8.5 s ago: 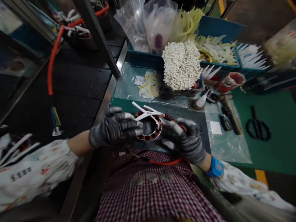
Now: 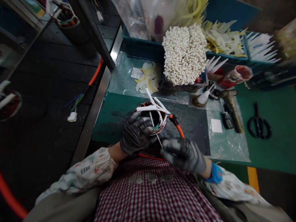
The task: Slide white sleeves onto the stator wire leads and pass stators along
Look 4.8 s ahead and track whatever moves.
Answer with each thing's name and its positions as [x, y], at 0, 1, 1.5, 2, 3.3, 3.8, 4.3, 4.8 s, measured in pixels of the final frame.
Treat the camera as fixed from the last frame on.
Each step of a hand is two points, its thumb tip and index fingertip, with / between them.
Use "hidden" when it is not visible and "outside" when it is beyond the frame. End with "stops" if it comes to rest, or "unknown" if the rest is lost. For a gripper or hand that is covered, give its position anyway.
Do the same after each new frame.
copper-wound stator with orange cable: [151, 119] [150, 119] [150, 120] [149, 119] [143, 118] [144, 117] [143, 117] [143, 119]
curved green circuit board: [156, 128] [153, 127] [152, 126] [141, 126] [152, 118] [152, 119] [152, 119] [152, 110]
thin white cable tie: [156, 132] [159, 131] [159, 128] [163, 131] [158, 104] [160, 104] [158, 104] [162, 104]
thin white cable tie: hidden hidden hidden hidden [162, 86] [158, 130] [147, 120] [149, 127]
left hand: [156, 135]/[154, 132] [157, 134]/[155, 131] [159, 135]/[159, 127] [143, 128]/[152, 126] [146, 128]/[144, 129] [145, 129]/[144, 130] [146, 132]/[145, 127] [147, 133]/[148, 129]
right hand: [165, 153]/[159, 145] [159, 128]/[156, 125] [158, 148]/[152, 148] [157, 114]/[160, 97] [176, 77]/[185, 81] [176, 123]/[181, 129] [150, 145]/[148, 141] [143, 121]/[140, 122]

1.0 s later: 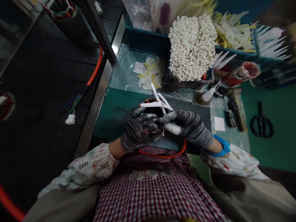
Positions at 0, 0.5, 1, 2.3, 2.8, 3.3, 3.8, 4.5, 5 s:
copper-wound stator with orange cable: [153, 116] [153, 117] [152, 116] [146, 115] [147, 114] [146, 114] [146, 116] [146, 113] [145, 113]
curved green circuit board: [156, 124] [155, 124] [144, 123] [154, 115] [155, 116] [155, 116] [155, 107] [155, 115] [153, 116]
thin white cable tie: [163, 128] [163, 126] [166, 129] [161, 101] [163, 101] [162, 101] [166, 100] [163, 100] [161, 99]
thin white cable tie: hidden hidden hidden [168, 81] [163, 128] [150, 117] [153, 124] [150, 123] [148, 127]
left hand: [160, 131]/[158, 128] [162, 132]/[162, 125] [146, 125]/[155, 124] [148, 125]/[147, 126] [148, 126]/[147, 127] [148, 130]/[148, 125] [149, 130]/[150, 126] [149, 132]/[147, 128] unknown
right hand: [163, 125]/[160, 122] [161, 145]/[156, 145] [160, 111]/[164, 94] [185, 72]/[194, 76] [182, 121]/[187, 127] [153, 143]/[151, 138] [147, 118]/[143, 119] [151, 136]/[150, 130] [181, 95]/[177, 94]

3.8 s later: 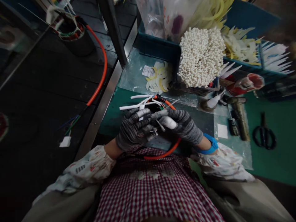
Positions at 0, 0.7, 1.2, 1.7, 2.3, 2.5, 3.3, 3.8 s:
copper-wound stator with orange cable: [153, 117] [153, 114] [152, 115] [151, 115] [153, 122] [154, 123] [159, 125] [173, 122]
curved green circuit board: [161, 109] [161, 117] [159, 118] [158, 120] [162, 130] [162, 132] [165, 138] hidden
thin white cable tie: [173, 104] [171, 103] [168, 102] [165, 102] [178, 135] [178, 137] [178, 143] hidden
thin white cable tie: [160, 125] [156, 125] [153, 128] [150, 132] [156, 153] [157, 154] [163, 156] [175, 152]
small white glue bottle: [213, 102] [213, 102] [213, 102] [215, 99] [165, 144] [167, 148] [176, 147] [191, 140]
right hand: [155, 119]/[151, 120] [157, 137]/[156, 131] [189, 100]/[185, 98] [211, 98]/[212, 98] [162, 147]/[161, 136] [162, 150]/[158, 141] [169, 146]/[169, 139] [180, 139]/[180, 135]

